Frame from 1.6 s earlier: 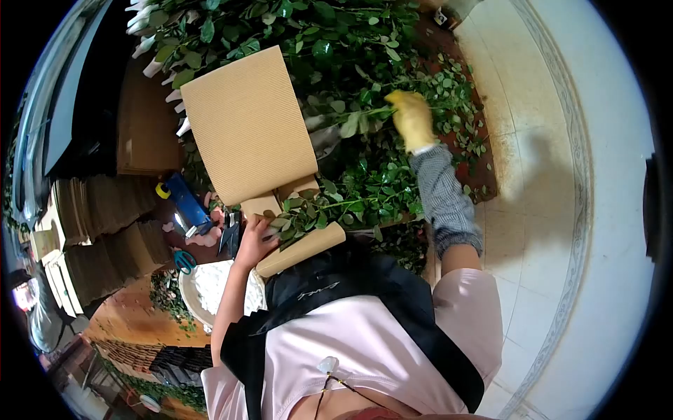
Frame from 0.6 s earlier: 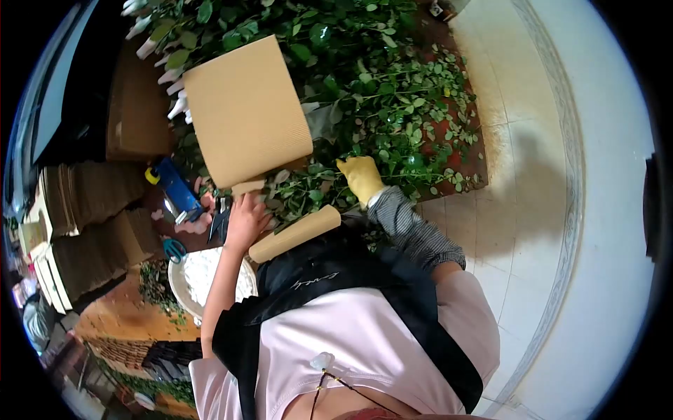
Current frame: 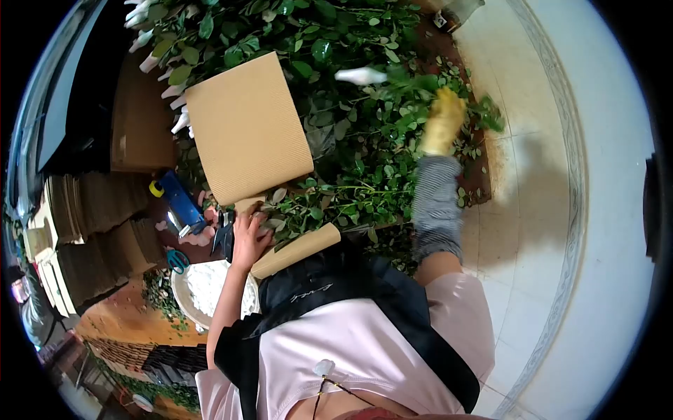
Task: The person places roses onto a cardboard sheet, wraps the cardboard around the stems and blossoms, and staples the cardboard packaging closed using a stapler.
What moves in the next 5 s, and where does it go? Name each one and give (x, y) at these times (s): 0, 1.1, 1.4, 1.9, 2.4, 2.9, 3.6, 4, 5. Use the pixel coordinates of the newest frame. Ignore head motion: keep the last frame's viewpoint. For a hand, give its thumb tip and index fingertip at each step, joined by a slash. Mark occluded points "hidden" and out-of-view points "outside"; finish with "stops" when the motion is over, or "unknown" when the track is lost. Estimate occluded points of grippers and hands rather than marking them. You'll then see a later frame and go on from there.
leafy pink rose: (426, 86) (319, 180) stops
leafy pink rose: hidden (373, 125) (386, 111) (344, 198) (316, 196) (311, 193) (302, 186) (277, 194) (277, 194)
white foam net sleeve: hidden hidden hidden hidden hidden hidden hidden (259, 232) (224, 237)
white foam net sleeve: hidden hidden hidden (253, 233) (244, 205) (236, 228) (232, 214) stops
left hand: (269, 232)/(264, 215) (267, 232)/(258, 210) (267, 232)/(255, 208) (270, 231)/(257, 208) (261, 220)/(252, 207) (261, 218)/(254, 210) (255, 210)/(242, 206) (252, 237)/(251, 244) (216, 239)/(220, 238)
right hand: (440, 104)/(439, 92) (354, 141)/(351, 129) (383, 110)/(382, 105) (370, 201)/(358, 188) (320, 201)/(317, 196) (332, 185)/(331, 174) (328, 180)/(326, 174) (267, 243)/(253, 228) (279, 227)/(286, 220)

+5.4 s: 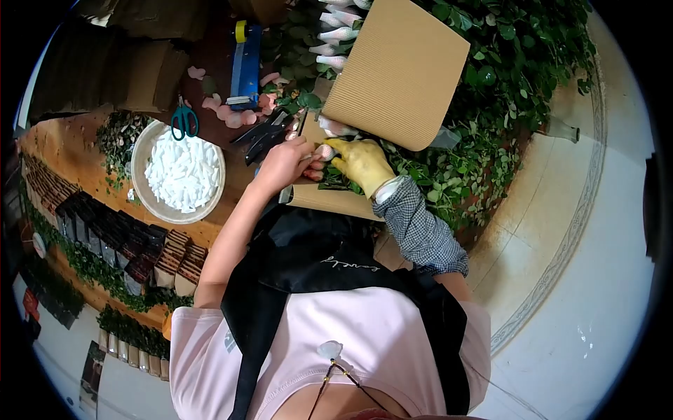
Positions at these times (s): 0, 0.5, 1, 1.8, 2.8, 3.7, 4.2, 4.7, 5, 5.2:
large corrugated cardboard sheet: (366, 129) (366, 129) (366, 129) (366, 129) (366, 129) (366, 129) (366, 129) (366, 129) (366, 129) (391, 120)
leafy pink rose: (383, 148) (383, 148) (387, 151) (378, 153) (379, 153) (374, 157) (371, 156) (370, 155) (377, 160) (382, 157)
white foam net sleeve: (322, 153) (278, 138) hidden hidden hidden hidden hidden hidden hidden hidden
white foam net sleeve: (334, 128) (334, 128) (330, 131) (164, 192) hidden hidden hidden hidden hidden hidden
left hand: (317, 154)/(310, 153) (271, 122)/(269, 126) (317, 133)/(316, 128) (175, 185)/(158, 182) (305, 150)/(309, 142) (330, 172)/(324, 164) (335, 170)/(330, 157) stops
right hand: (334, 159)/(331, 142) (335, 161)/(341, 148) (352, 140)/(360, 142) (352, 144)/(356, 136) (326, 172)/(338, 147) (342, 149)/(345, 138) (351, 143)/(351, 131) (343, 143)/(339, 128) (441, 112)/(454, 97) (509, 146)/(481, 109)

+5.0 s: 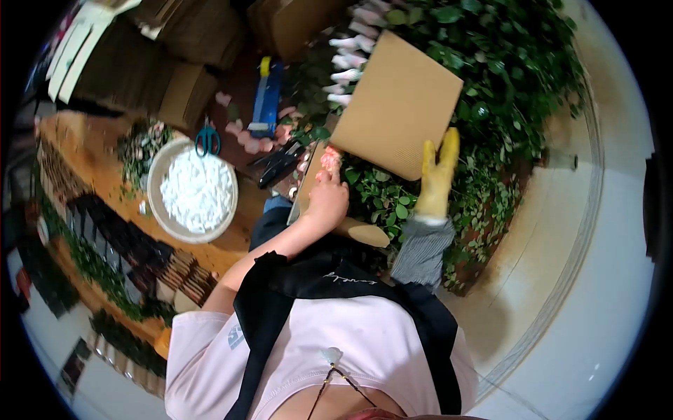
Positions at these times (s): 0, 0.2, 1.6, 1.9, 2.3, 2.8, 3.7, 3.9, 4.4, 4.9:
large corrugated cardboard sheet: (379, 155) (388, 150) (333, 199) (344, 201) (335, 192) (348, 178) (360, 173) stops
small cardboard piece: hidden hidden (251, 143) (328, 177) (338, 163) stops
leafy pink rose: hidden hidden hidden hidden hidden hidden (399, 228) (379, 216) (368, 220) (368, 220)
leafy pink rose: hidden hidden hidden hidden hidden hidden hidden hidden (453, 147) (381, 220)
left hand: (340, 196)/(337, 188) (341, 199)/(337, 186) (255, 170)/(256, 144) (332, 179)/(315, 176) (357, 222)/(357, 230) (342, 203)/(328, 202) (349, 177)/(338, 179) (337, 201)/(341, 190) (323, 205)/(341, 191) (335, 194)/(340, 183)
right hand: (432, 142)/(444, 129) (493, 166)/(467, 137) (341, 195)/(341, 165) (355, 189)/(361, 170) (331, 209)/(342, 164) (340, 209)/(349, 171) (425, 229)/(419, 226) (383, 217)/(384, 206) (464, 155)/(467, 149) (396, 233)/(392, 236)

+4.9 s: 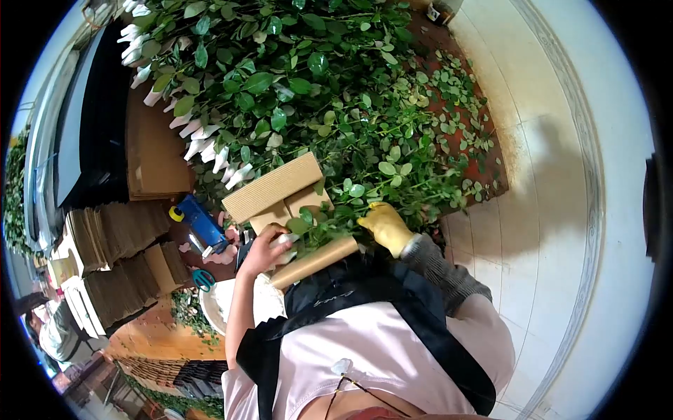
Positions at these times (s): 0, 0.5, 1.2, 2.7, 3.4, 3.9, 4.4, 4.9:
leafy pink rose: hidden (351, 130) (331, 203) (331, 213) (362, 201) hidden hidden hidden
leafy pink rose: hidden hidden hidden hidden hidden hidden (341, 118) (344, 159)
white foam net sleeve: hidden hidden (270, 223) (213, 295) hidden hidden hidden hidden
left hand: (288, 245)/(285, 233) (286, 241)/(282, 233) (286, 256)/(282, 240) (221, 288)/(199, 279) (277, 241)/(271, 230) (289, 256)/(286, 235) (285, 252)/(278, 236) (287, 253)/(279, 241)
right hand: (365, 222)/(366, 226) (349, 139)/(344, 130) (331, 209)/(333, 212) (350, 212)/(339, 204) (387, 206)/(379, 193) (470, 196)/(476, 185) (371, 113)/(366, 106) (429, 166)/(419, 149)

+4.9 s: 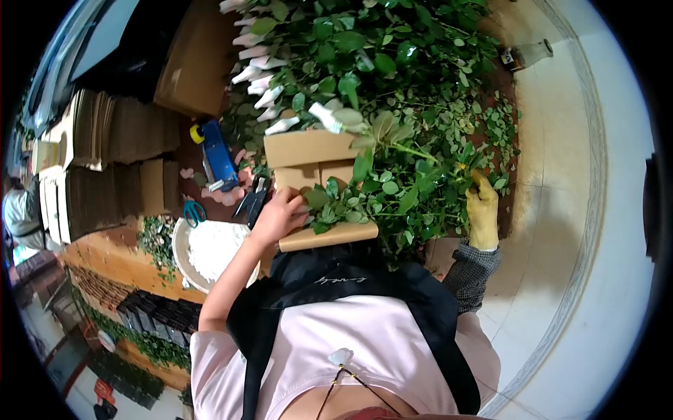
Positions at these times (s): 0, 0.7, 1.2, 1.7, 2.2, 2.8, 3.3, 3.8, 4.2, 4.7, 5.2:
leafy pink rose: (408, 150) (389, 188) (388, 194) (388, 194) hidden hidden hidden hidden hidden hidden hidden
leafy pink rose: hidden hidden (367, 122) (365, 100) (423, 164) (374, 189) (411, 189) (374, 192) (369, 179) (374, 175) (374, 175)
left hand: (303, 216)/(301, 202) (307, 213)/(300, 201) (306, 214)/(303, 194) (305, 214)/(304, 196) (303, 210)/(300, 184) (301, 210)/(297, 192) (297, 210)/(301, 183) (298, 211)/(295, 186) (300, 213)/(299, 188) (300, 201)/(300, 174) (299, 203)/(300, 174)
right hand: (468, 189)/(465, 170) (428, 193)/(425, 181) (435, 162)/(437, 142) (369, 102)/(365, 103) (459, 176)/(459, 160) (401, 198)/(400, 183) (438, 198)/(434, 182) (401, 201)/(396, 193) (401, 190)/(392, 184) (416, 102)/(415, 87) (434, 7)/(433, 4)

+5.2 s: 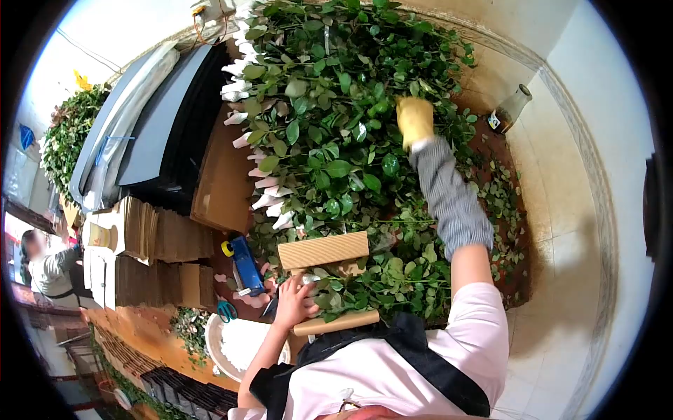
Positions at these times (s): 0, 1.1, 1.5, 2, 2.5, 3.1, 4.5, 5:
leafy pink rose: (373, 103) (379, 148) (387, 276) (378, 268) (373, 267) stops
leafy rose with white net: hidden (385, 201) (385, 201) (385, 201) (418, 171) (403, 196) stops
white foam net sleeve: hidden hidden hidden hidden hidden hidden (323, 298) (291, 295)
left hand: (314, 307)/(313, 284) (318, 303)/(312, 282) (316, 302)/(311, 283) (317, 304)/(314, 279) (314, 304)/(312, 274) (315, 303)/(314, 275) (256, 301)/(259, 304) (273, 299)/(275, 300)
right hand: (405, 111)/(404, 107) (533, 210)/(526, 195) (464, 301)/(470, 283) (417, 273)/(420, 261) (410, 181)/(408, 178) (401, 275)/(409, 252) (344, 303)/(347, 302) (341, 294)/(344, 294)

